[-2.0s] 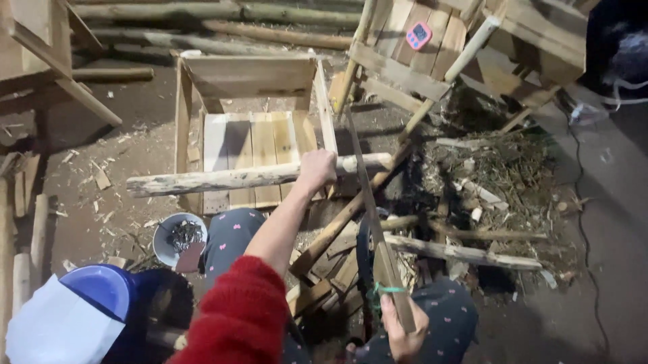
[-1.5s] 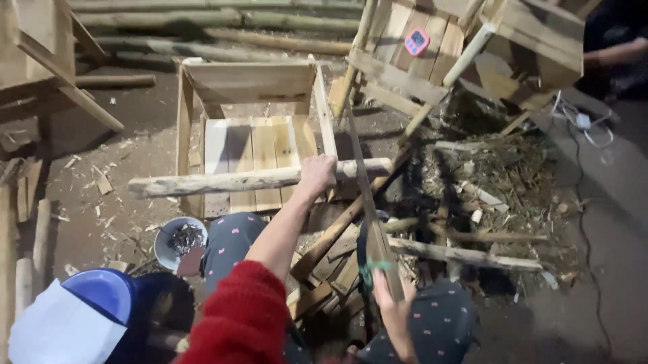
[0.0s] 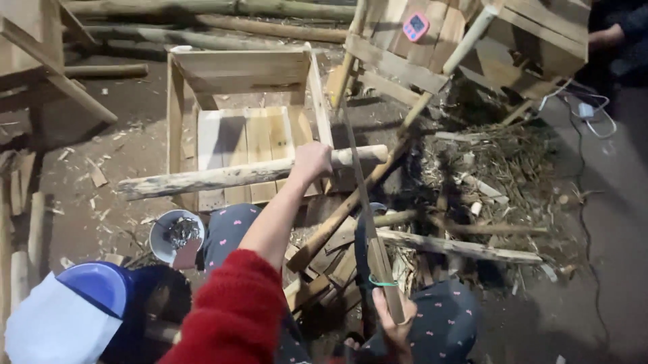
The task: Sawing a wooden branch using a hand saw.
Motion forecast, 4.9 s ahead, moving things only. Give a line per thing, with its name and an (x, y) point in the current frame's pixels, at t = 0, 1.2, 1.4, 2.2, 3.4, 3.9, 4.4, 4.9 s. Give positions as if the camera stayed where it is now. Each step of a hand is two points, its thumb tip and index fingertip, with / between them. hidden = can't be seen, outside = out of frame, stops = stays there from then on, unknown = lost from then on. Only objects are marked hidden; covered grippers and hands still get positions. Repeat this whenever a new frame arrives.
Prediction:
hand saw with wooden handle and green string: (368, 213) (363, 174) (364, 205) (364, 208) (368, 201) (362, 175) (363, 169) (365, 174)
left hand: (321, 165)/(319, 161) (321, 164)/(322, 162) (319, 161)/(319, 161) (315, 157)/(321, 143) (316, 154)/(319, 153) stops
right hand: (378, 289)/(378, 295) (371, 242)/(367, 252) (370, 266)/(371, 262) (377, 294)/(375, 293) (380, 266)/(377, 277) (377, 250)/(373, 261) (374, 244)/(370, 251) (373, 246)/(370, 254)

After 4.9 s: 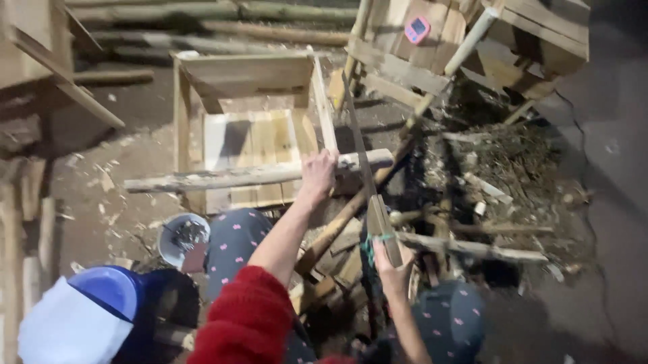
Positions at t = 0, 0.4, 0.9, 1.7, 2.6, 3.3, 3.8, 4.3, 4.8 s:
hand saw with wooden handle and green string: (368, 177) (369, 197) (365, 187) (368, 185) (366, 171) (375, 201) (373, 193) (372, 193) (375, 215)
right hand: (377, 248)/(374, 256) (379, 269)/(377, 277) (375, 259)/(371, 265) (377, 265)/(377, 267) (376, 249)/(374, 250) (390, 275)/(388, 281) (386, 263)/(384, 270) (385, 269)/(382, 276) (387, 299)/(387, 295)

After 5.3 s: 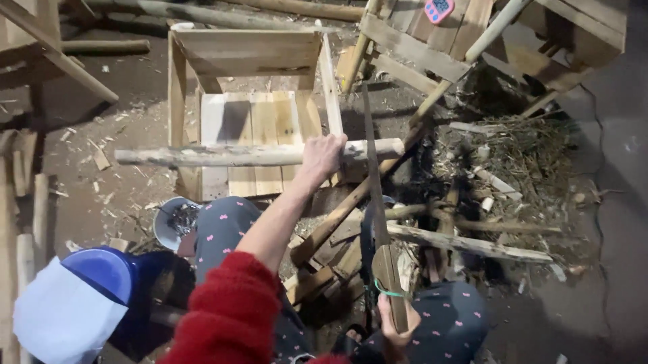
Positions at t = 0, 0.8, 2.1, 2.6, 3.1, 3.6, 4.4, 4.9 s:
pale peeled wooden branch: (260, 156) (261, 156) (263, 157) (264, 159) (262, 157) (271, 149) (273, 148) (266, 151)
hand saw with wooden handle and green string: (378, 207) (387, 181) (376, 179) (378, 182) (378, 189) (377, 187) stops
left hand: (335, 143)/(334, 149) (329, 144)/(330, 144) (330, 146)/(336, 143) (328, 144)/(332, 142) (327, 150)/(333, 142) (335, 154)/(344, 134) (306, 149)/(307, 148) (305, 165)/(303, 151)
right hand: (382, 300)/(385, 292) (400, 270)/(393, 271) (383, 246)/(381, 274) (386, 259)/(381, 264) (388, 267)/(383, 275) (381, 270)/(381, 269) stops

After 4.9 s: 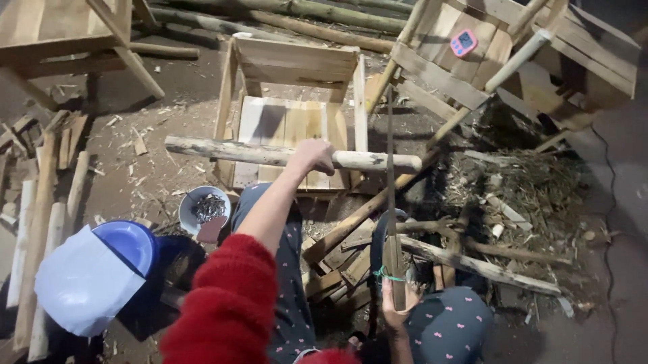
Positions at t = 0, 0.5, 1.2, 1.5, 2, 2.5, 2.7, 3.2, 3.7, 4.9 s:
left hand: (328, 174)/(327, 161) (351, 173)/(337, 152) (361, 163)/(342, 155) (367, 148)/(352, 163) (359, 152)/(353, 164) (362, 150)/(355, 164) (361, 150)/(354, 165) (364, 147)/(353, 161) (361, 145)/(351, 163) (359, 147)/(353, 164)

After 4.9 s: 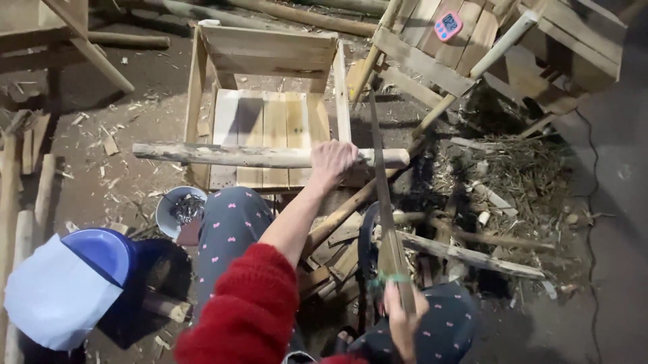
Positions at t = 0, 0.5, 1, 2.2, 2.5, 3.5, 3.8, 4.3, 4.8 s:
hand saw with wooden handle and green string: (385, 205) (383, 208) (384, 212) (384, 180) (384, 176) (388, 175) (384, 180) stops
right hand: (392, 279)/(386, 284) (395, 294)/(390, 296) (391, 299)/(384, 302) (396, 259)/(392, 259) (395, 253)/(391, 254) (394, 248)/(391, 255) (393, 258)/(387, 264) (388, 256)/(382, 260) (392, 257)/(388, 255)

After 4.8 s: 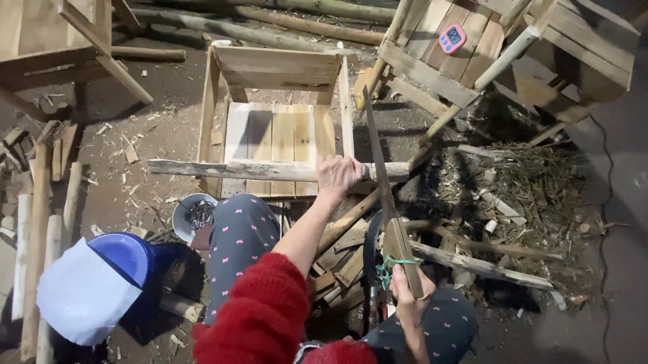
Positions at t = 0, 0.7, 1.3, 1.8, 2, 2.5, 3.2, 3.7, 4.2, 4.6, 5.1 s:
hand saw with wooden handle and green string: (386, 193) (384, 204) (385, 180) (382, 176) (387, 208) (387, 214) (384, 191) (389, 220) (388, 218) (391, 220) (386, 192)
right hand: (396, 269)/(392, 266) (393, 280)/(390, 285) (394, 254)/(390, 266) (392, 249)/(388, 253) (397, 290)/(393, 296) (394, 289)/(392, 296) (389, 265)/(386, 269) (398, 304)/(395, 314) (397, 299)/(392, 300) (399, 307)/(394, 315) (390, 270)/(387, 269)

